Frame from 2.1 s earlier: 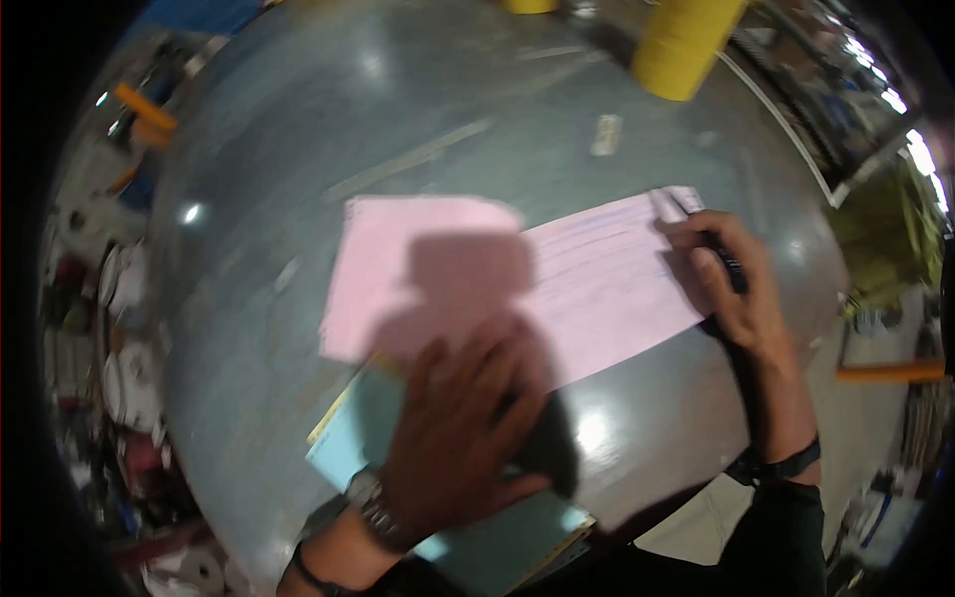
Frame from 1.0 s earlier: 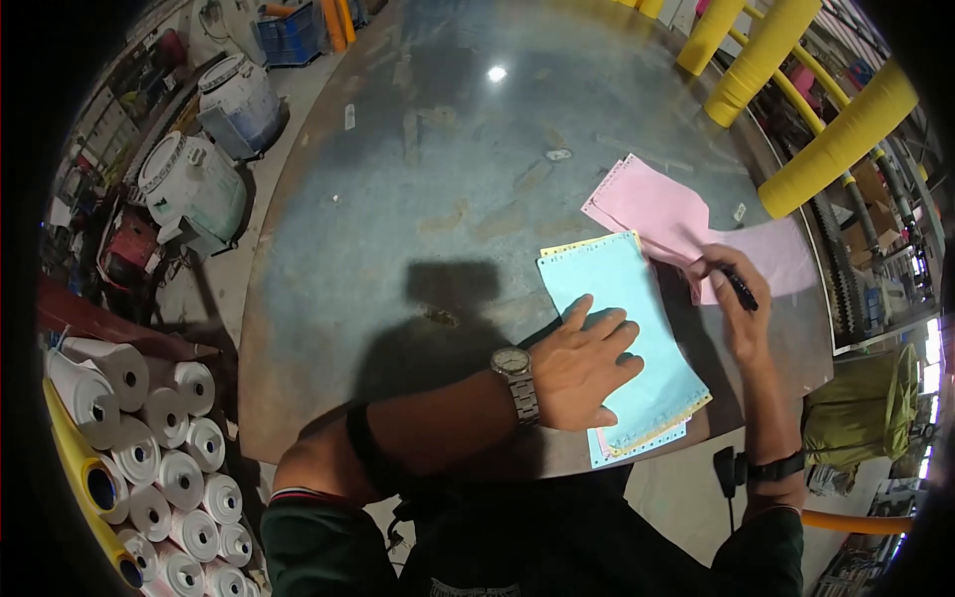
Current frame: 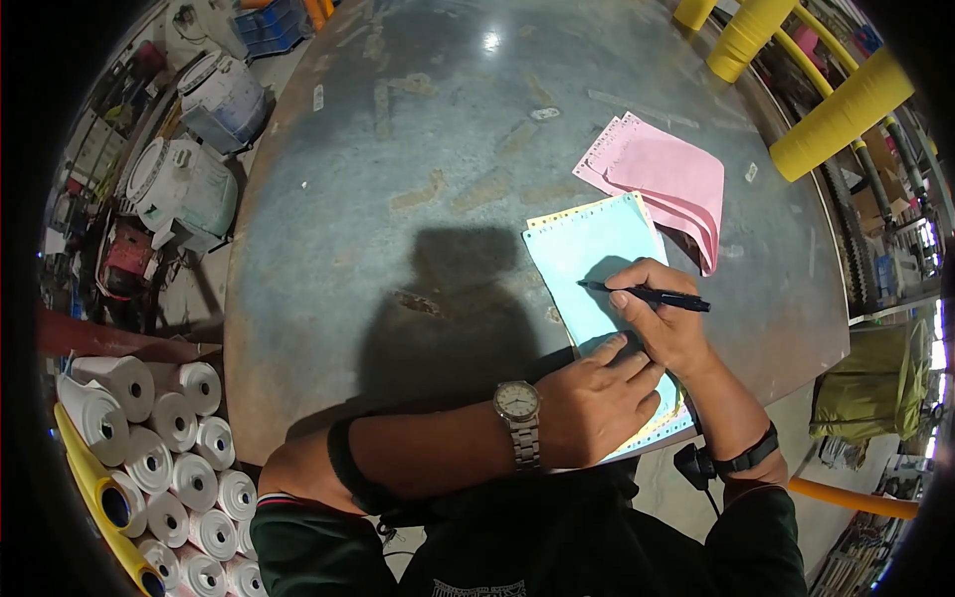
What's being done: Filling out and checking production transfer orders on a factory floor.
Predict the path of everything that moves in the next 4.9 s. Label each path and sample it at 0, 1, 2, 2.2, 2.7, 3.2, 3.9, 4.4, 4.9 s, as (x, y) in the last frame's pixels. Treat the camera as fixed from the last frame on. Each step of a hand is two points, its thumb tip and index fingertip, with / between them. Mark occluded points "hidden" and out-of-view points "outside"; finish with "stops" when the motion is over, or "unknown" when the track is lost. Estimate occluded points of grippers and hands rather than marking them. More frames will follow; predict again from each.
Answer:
black pen: (646, 294) (662, 294) (663, 292) (663, 288) (668, 289) (666, 294) (672, 294) stops
right hand: (618, 296)/(618, 289) (628, 295)/(627, 299) (628, 291)/(630, 294) (631, 287)/(633, 290) (643, 289)/(636, 282) (637, 294)/(634, 289) (641, 291)/(636, 292) stops

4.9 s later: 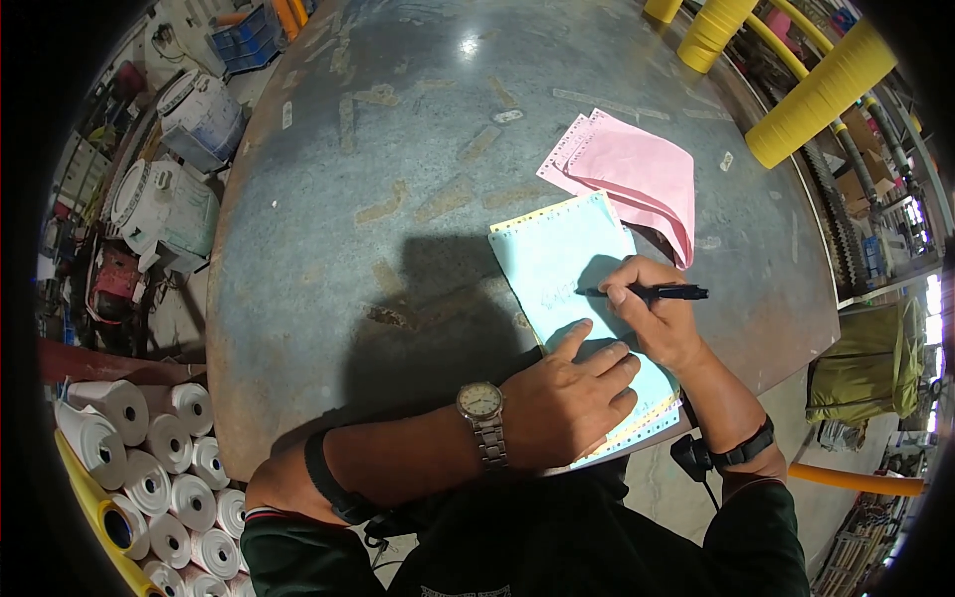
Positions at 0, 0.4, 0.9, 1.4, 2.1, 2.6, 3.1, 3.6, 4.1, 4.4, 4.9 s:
black pen: (646, 291) (655, 275) (656, 282) (653, 286) (663, 283) (664, 278) (669, 276) (671, 272) (671, 280) (661, 285) (640, 261)
light blue form sheet: (580, 308) (580, 308) (580, 307) (579, 308) (584, 305) (583, 306) (584, 305) (584, 306) (582, 305) (583, 299) (560, 260)
stack of yellow, pink and blue forms: (637, 427) (637, 427) (637, 427) (637, 427) (637, 427) (637, 427) (637, 427) (637, 427) (637, 427) (623, 435) (604, 398)
right hand: (616, 286)/(612, 290) (624, 275)/(621, 279) (622, 275)/(619, 279) (621, 279)/(616, 286) (633, 280)/(628, 282) (635, 273)/(631, 276) (642, 274)/(640, 280) (644, 266)/(640, 271) (647, 274)/(645, 277) (630, 287)/(621, 276) (615, 262)/(601, 250)

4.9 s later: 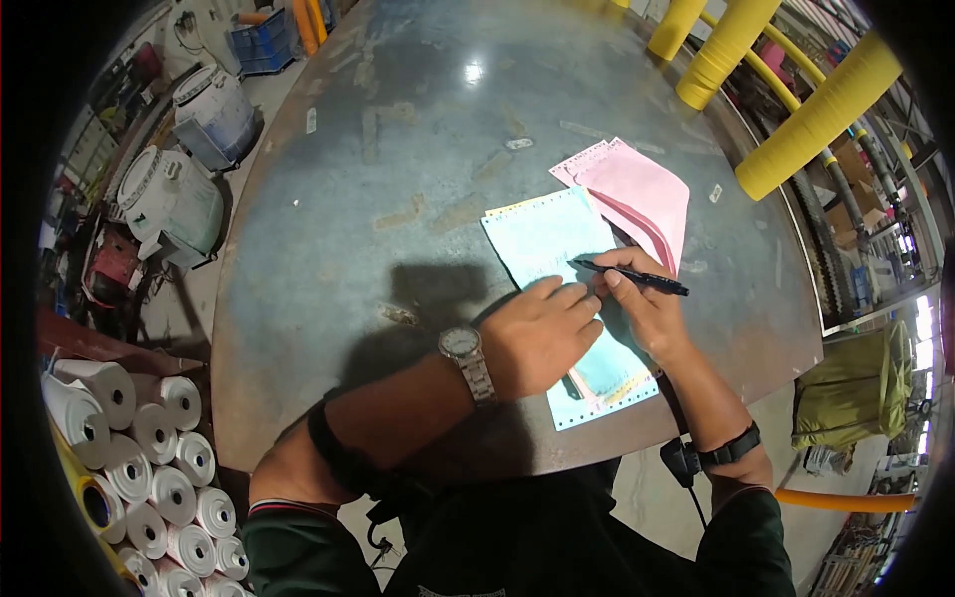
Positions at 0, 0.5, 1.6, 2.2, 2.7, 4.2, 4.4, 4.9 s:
black pen: (633, 276) (625, 286) (631, 289) (636, 288) (640, 286) (627, 303) stops
stack of yellow, pink and blue forms: (597, 403) (631, 388) (523, 310) stops
left hand: (578, 349)/(597, 327) (599, 397)/(614, 378) (598, 396)/(614, 378) (596, 397)/(612, 378) (596, 398)/(612, 378) (590, 384)/(608, 363) stops
right hand: (610, 275)/(598, 265) (596, 287)/(589, 281) (602, 290)/(599, 292) (607, 283)/(604, 289) (613, 280)/(610, 285) (593, 300)/(590, 300) (595, 297)/(593, 300) (599, 292)/(599, 294)

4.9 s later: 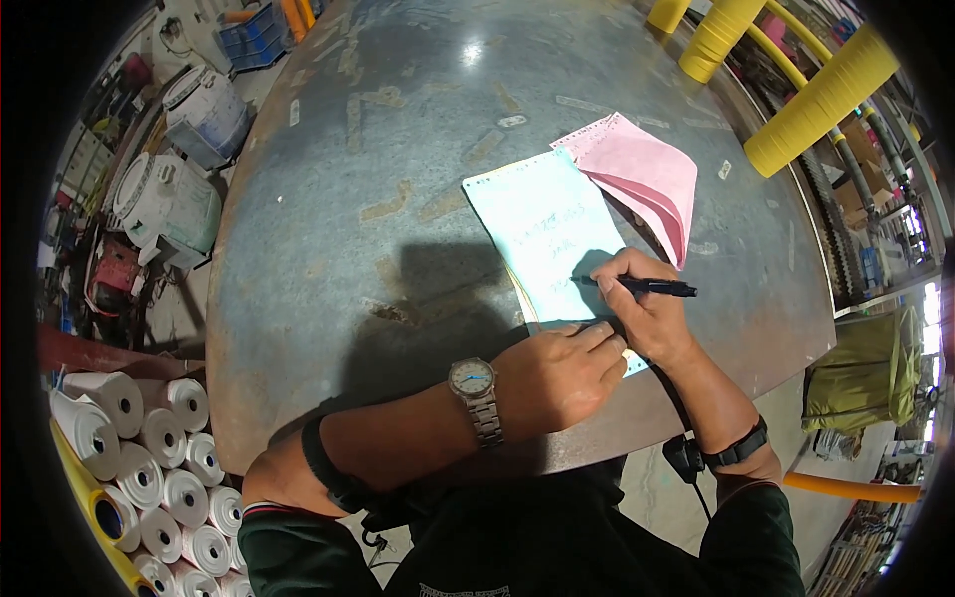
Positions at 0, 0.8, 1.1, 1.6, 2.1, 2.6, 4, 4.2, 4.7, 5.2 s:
black pen: (637, 284) (642, 279) (648, 275) (655, 271) (654, 270) (660, 267) (671, 259) (670, 267) (673, 263) (678, 259)
right hand: (605, 279)/(605, 282) (611, 272)/(609, 278) (618, 272)/(616, 276) (623, 268)/(621, 272) (624, 266)/(621, 271) (630, 265)/(626, 270) (644, 254)/(639, 258) (644, 257)/(639, 263) (646, 258)/(643, 265) (650, 253)/(648, 261)

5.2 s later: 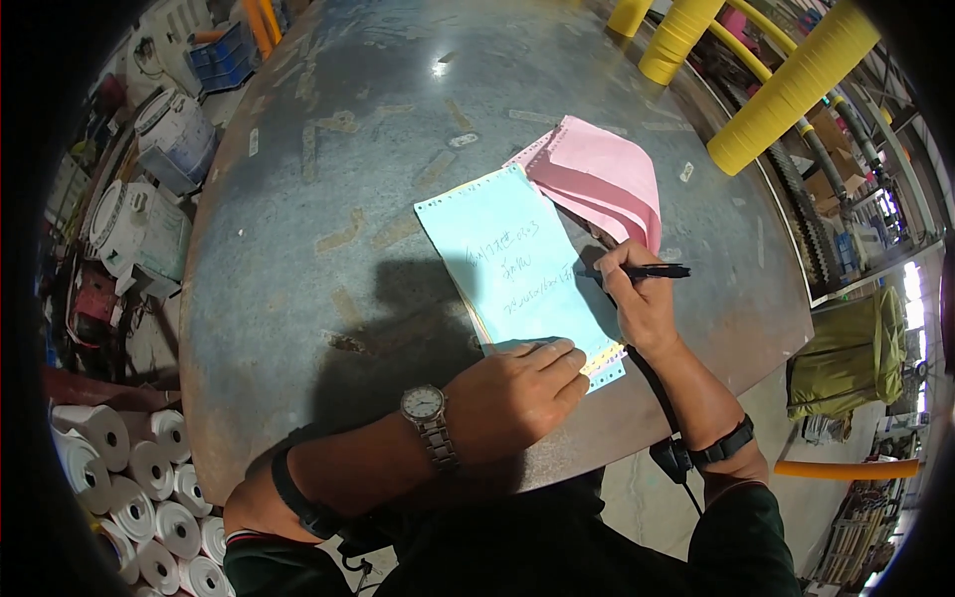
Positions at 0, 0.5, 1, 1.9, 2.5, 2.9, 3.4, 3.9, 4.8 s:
black pen: (636, 272) (634, 272) (647, 268) (618, 278) (571, 297) (529, 313) (529, 313) hidden hidden
light blue form sheet: (516, 275) (516, 276) (520, 277) (485, 245) (414, 178) (414, 210) (358, 233) (335, 240) (790, 369)
left hand: (562, 400)/(578, 376) (561, 399)/(579, 375) (514, 334)/(517, 287) (480, 266)/(475, 269) (420, 214)/(422, 212) (408, 228)/(407, 225) (357, 233)/(358, 230) (330, 259)/(330, 257) (792, 423)/(804, 408)
right hand: (607, 266)/(606, 275) (605, 266)/(603, 274) (619, 260)/(609, 253) (587, 297)/(596, 235) (573, 298)/(555, 265) (603, 287)/(587, 276) (637, 292)/(636, 259) (721, 289)/(725, 270) (843, 438)/(856, 384)

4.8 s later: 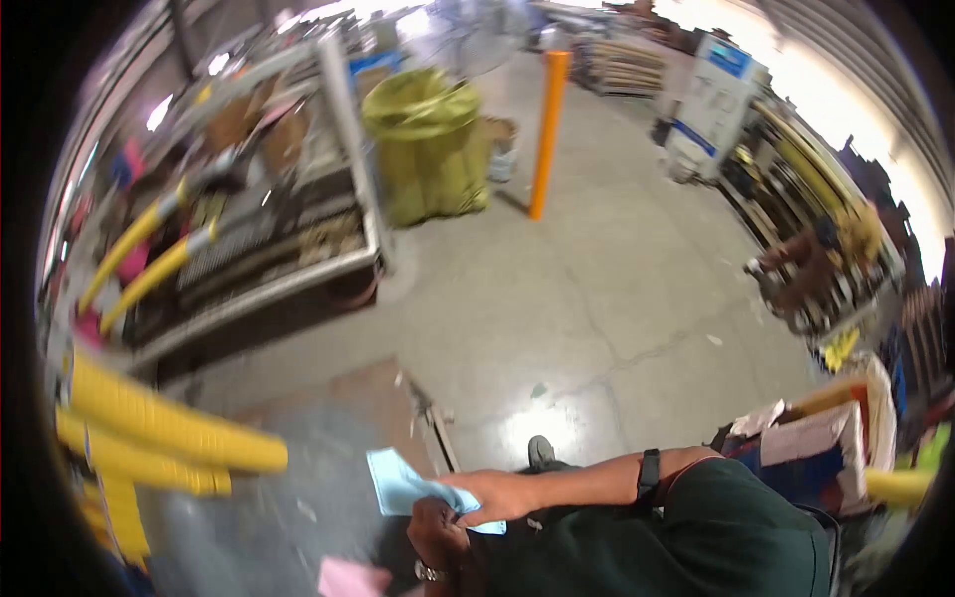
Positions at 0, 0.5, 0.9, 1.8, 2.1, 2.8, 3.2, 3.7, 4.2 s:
light blue form sheet: (422, 490) (562, 300) (629, 283) (733, 212) (747, 199) (747, 158) (745, 168) hidden hidden
left hand: (456, 514)/(446, 515) (581, 322)/(582, 300) (627, 258)/(638, 245) (723, 185)/(723, 186) (741, 173)/(739, 174) (736, 140)/(737, 140) (752, 158)/(753, 162) (739, 204)/(733, 206) (759, 243)/(755, 241)
right hand: (463, 522)/(427, 487) (614, 318)/(604, 311) (662, 266)/(659, 265) (757, 218)/(758, 220) (770, 210)/(770, 213) (791, 223)/(789, 225) (777, 239)/(776, 242) (735, 282)/(735, 286) (742, 298)/(740, 300)

